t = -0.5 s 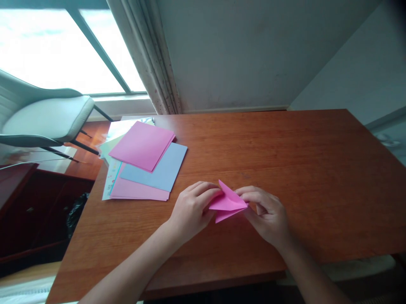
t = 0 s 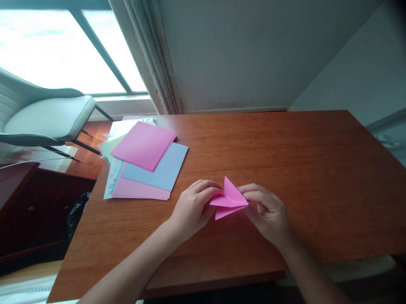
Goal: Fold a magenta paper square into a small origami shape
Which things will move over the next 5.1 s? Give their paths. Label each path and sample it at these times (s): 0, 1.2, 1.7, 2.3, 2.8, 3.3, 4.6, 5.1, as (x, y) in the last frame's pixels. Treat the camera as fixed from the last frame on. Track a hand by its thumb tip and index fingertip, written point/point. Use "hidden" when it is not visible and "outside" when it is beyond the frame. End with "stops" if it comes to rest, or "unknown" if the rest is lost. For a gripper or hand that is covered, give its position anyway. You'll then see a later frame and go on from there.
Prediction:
left hand: (214, 201)/(224, 196) (216, 202)/(226, 197) (222, 213)/(225, 210) (220, 216)/(224, 214) (223, 217)/(227, 212) (212, 220)/(231, 206) (223, 216)/(228, 210) (221, 226)/(230, 217)
right hand: (241, 205)/(239, 205) (230, 192)/(226, 183) (233, 201)/(227, 186) (239, 212)/(228, 202) (237, 211)/(229, 210) (236, 210)/(225, 209) (237, 203)/(228, 201) (234, 207)/(224, 203)

